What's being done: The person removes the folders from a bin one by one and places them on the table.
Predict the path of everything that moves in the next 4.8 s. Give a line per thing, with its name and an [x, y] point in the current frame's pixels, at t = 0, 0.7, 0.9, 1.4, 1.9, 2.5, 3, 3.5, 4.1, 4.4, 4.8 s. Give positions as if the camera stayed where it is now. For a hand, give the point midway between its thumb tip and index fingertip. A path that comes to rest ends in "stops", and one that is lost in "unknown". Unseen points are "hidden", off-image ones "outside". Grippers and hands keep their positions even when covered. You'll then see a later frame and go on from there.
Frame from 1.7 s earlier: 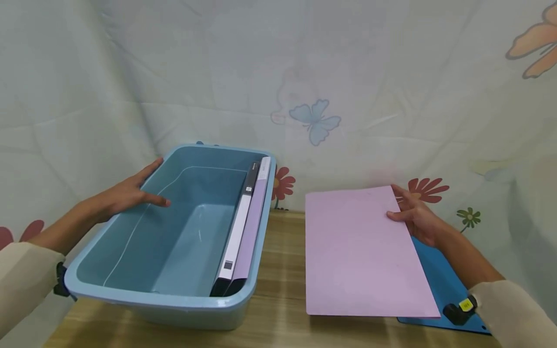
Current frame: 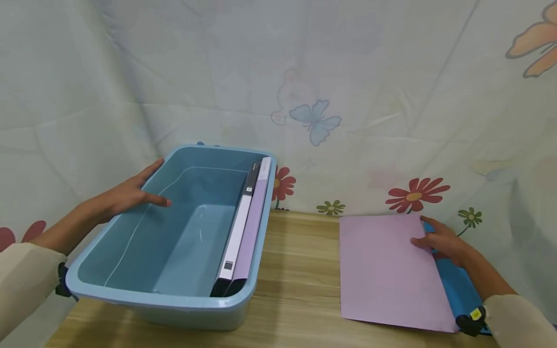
thin pink folder: [391, 271] [389, 272] [389, 273] [389, 273] [400, 273] [412, 273] [412, 272] [407, 273] stops
right hand: [408, 227] [408, 239] [398, 237] [362, 256] [373, 257] [385, 257] [385, 256] [387, 249] [366, 225] [346, 213] [330, 201]

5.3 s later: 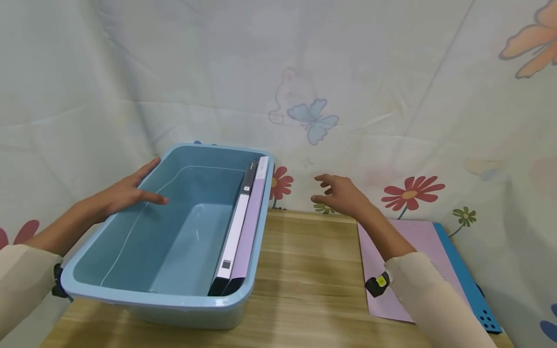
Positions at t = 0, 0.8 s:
right hand: [307, 189] [273, 166]

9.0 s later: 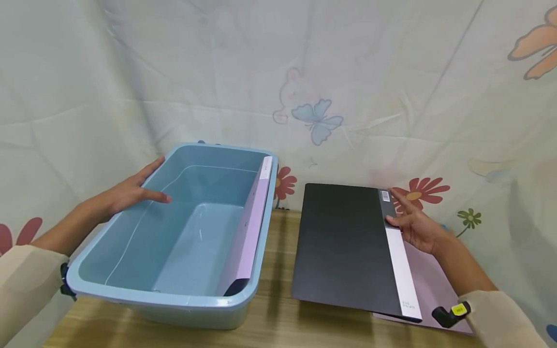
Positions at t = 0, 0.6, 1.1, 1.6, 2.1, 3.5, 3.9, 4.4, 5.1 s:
black folder with white spine: hidden [362, 262] [373, 272] [378, 272] [388, 270] [392, 273] [397, 268] stops

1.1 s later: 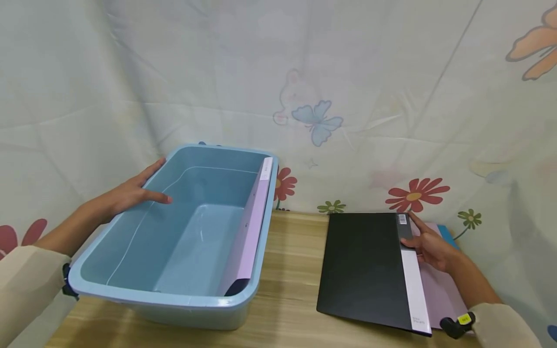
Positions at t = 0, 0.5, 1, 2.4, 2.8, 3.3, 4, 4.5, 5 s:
black folder with white spine: [372, 270] [377, 270] [387, 269] [391, 270] [395, 266] stops
right hand: [397, 223] [402, 226] [411, 232] [373, 248] [372, 246] [363, 233] [345, 218] [329, 208] [315, 199]

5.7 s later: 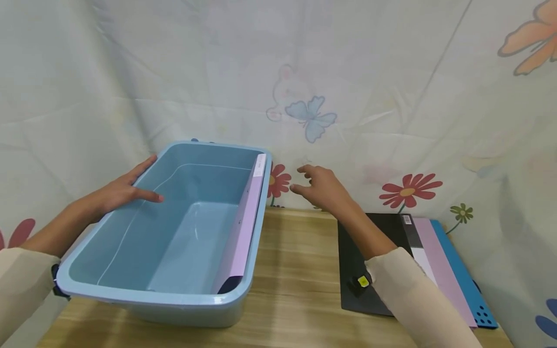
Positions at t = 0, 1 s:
right hand: [289, 179] [266, 161]

